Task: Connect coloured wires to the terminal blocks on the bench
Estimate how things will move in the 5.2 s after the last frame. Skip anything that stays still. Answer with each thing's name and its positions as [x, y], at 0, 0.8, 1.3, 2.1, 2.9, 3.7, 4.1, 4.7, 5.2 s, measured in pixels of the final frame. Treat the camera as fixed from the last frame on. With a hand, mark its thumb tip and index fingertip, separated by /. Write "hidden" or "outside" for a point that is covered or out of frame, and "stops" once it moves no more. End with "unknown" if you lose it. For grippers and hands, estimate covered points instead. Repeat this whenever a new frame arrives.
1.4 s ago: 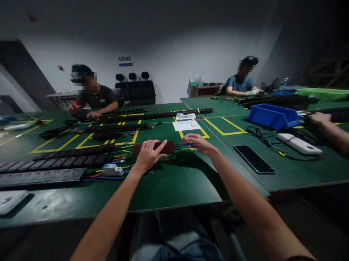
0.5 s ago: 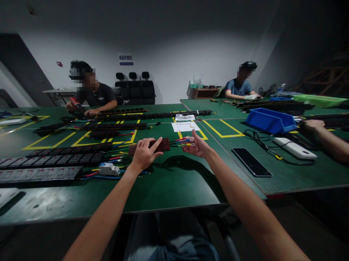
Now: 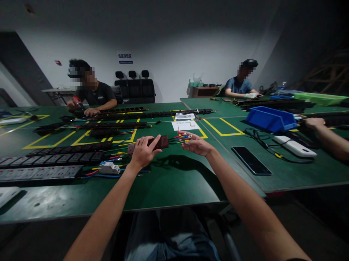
left hand: [161, 151]/[159, 136] [162, 153]/[164, 140] [162, 153]/[164, 140] [163, 153]/[162, 139] [161, 150]/[159, 136] [163, 150]/[160, 136] stops
right hand: [186, 144]/[179, 132] [179, 141]/[178, 145] [177, 141]/[178, 144] [176, 143]/[176, 142] [180, 144]/[179, 139] [177, 143]/[178, 141] [178, 141]/[180, 142] stops

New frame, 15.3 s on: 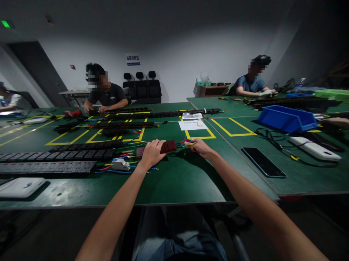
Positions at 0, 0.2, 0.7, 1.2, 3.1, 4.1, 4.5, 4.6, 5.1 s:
dark red socket module with coloured wires: [157, 149] [157, 148] [160, 139] [135, 124] [110, 135] stops
long black power strip with coloured wires: [58, 155] [58, 155] [58, 155] [58, 155] [58, 155] [90, 150] [87, 152] [84, 153] [83, 154]
left hand: [167, 152]/[165, 141] [166, 151]/[165, 141] [173, 144]/[167, 129] [149, 132]/[148, 120] [110, 147]/[119, 140] [159, 145]/[161, 140] stops
right hand: [183, 144]/[185, 145] [183, 143]/[186, 144] [199, 129]/[197, 134] [195, 133]/[199, 139] [184, 136]/[185, 145] [181, 148]/[184, 148] stops

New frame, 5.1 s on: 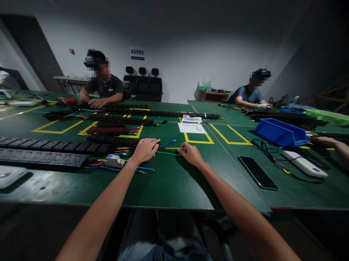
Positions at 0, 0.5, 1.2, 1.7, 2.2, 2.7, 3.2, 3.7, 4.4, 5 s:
long black power strip with coloured wires: [76, 146] [75, 147] [74, 147] [74, 147] [73, 147] [67, 148] [69, 147] [66, 147] [64, 148] [67, 147]
left hand: [158, 144]/[161, 140] [158, 144]/[160, 140] [161, 147]/[161, 140] [161, 148]/[159, 138] [154, 146]/[150, 138] [152, 144]/[151, 139] [150, 142]/[150, 138] stops

